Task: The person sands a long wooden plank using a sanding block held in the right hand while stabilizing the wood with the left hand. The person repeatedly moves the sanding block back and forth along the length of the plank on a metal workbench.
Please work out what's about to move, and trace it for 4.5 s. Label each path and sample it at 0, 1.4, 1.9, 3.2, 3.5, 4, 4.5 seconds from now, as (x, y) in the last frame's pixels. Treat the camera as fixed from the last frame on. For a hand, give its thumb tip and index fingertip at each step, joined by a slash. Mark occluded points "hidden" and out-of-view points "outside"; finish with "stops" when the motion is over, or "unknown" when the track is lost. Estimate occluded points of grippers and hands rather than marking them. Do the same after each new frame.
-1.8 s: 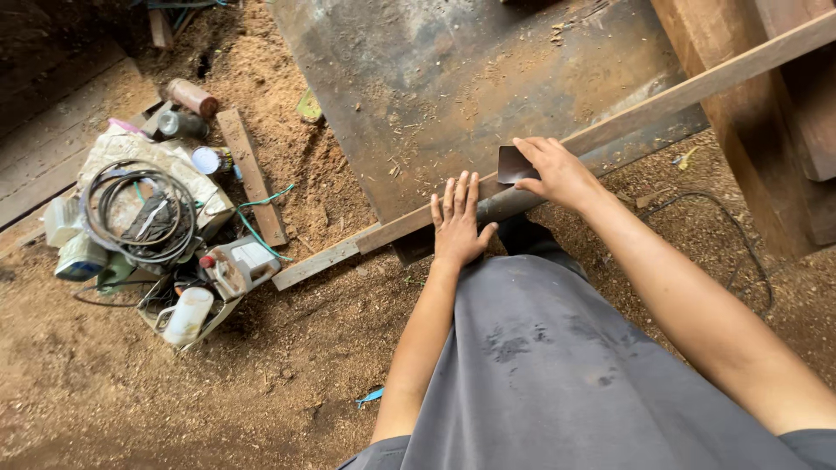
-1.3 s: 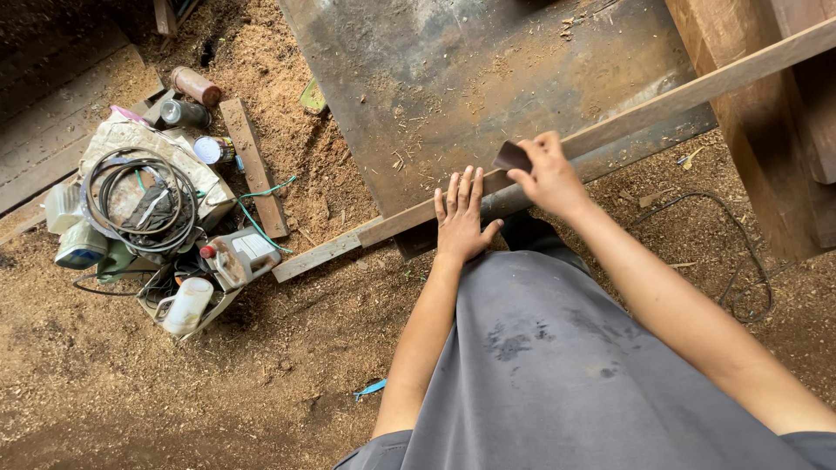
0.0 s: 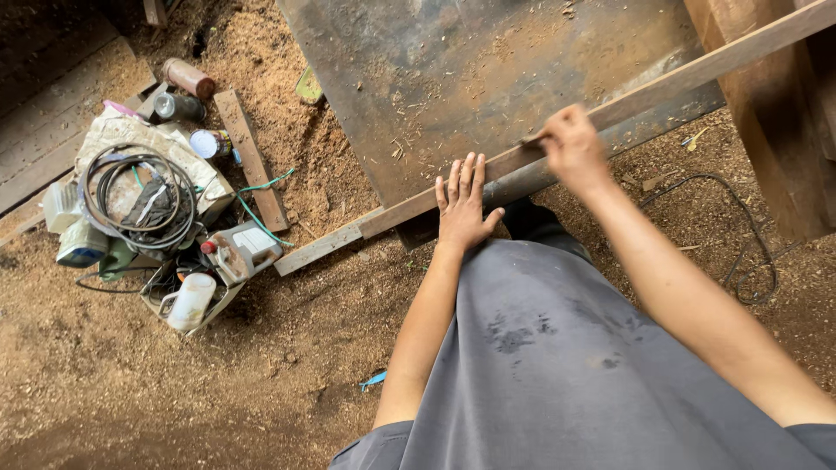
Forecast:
long narrow wooden plank: (619, 108) (674, 76) (691, 76) (694, 89) (691, 92) (688, 90) (679, 94)
dark sandpaper piece: (536, 140) (629, 111) (622, 116) (616, 135) (616, 133) (601, 140) (578, 146)
left hand: (503, 214)/(480, 158) (552, 161)/(546, 134) (582, 167)/(567, 119) (555, 177)/(563, 142) (552, 175)/(560, 144) (545, 174)/(557, 143) (545, 171)/(548, 149)
right hand: (545, 139)/(548, 137) (629, 130)/(626, 86) (631, 132)/(616, 92) (620, 150)/(613, 120) (621, 150)/(606, 115) (600, 161)/(585, 116) (587, 165)/(567, 125)

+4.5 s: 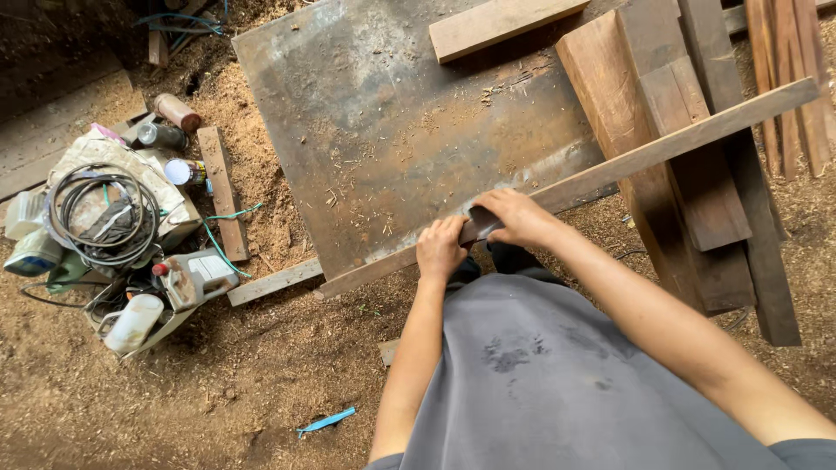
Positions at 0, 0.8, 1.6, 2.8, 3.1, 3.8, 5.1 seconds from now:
long narrow wooden plank: (575, 187) (575, 183) (578, 185) (554, 189) (554, 182) (577, 183) (572, 184)
dark sandpaper piece: (486, 221) (484, 213) (517, 208) (546, 190) (582, 169) (595, 175) (603, 170)
left hand: (462, 238)/(464, 219) (460, 239)/(465, 217) (458, 241)/(466, 219) (507, 221)/(508, 187) (527, 216)/(514, 170) (549, 226)/(530, 182) (543, 222)/(531, 176)
right hand: (494, 239)/(477, 201) (490, 231)/(478, 191) (515, 228)/(502, 183) (555, 212)/(535, 170) (590, 196)/(572, 152) (602, 201)/(583, 156) (608, 195)/(587, 152)

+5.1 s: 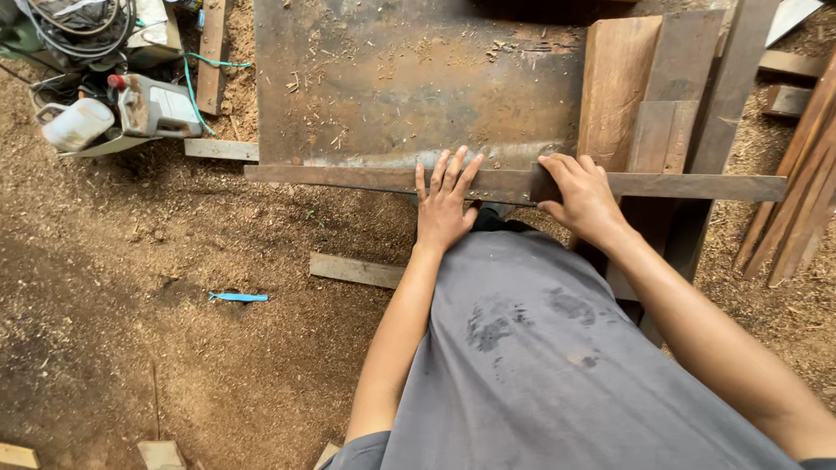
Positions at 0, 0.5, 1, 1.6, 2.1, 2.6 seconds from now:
long narrow wooden plank: (515, 184) (518, 181) (525, 176) (534, 180) stops
dark sandpaper piece: (545, 183) (535, 179) (562, 170) (566, 170) (554, 184) (548, 185)
right hand: (538, 209)/(538, 158) (526, 206)/(525, 155) (558, 198)/(563, 145) (560, 198)/(568, 143) (549, 209)/(548, 156) (545, 210)/(547, 156)

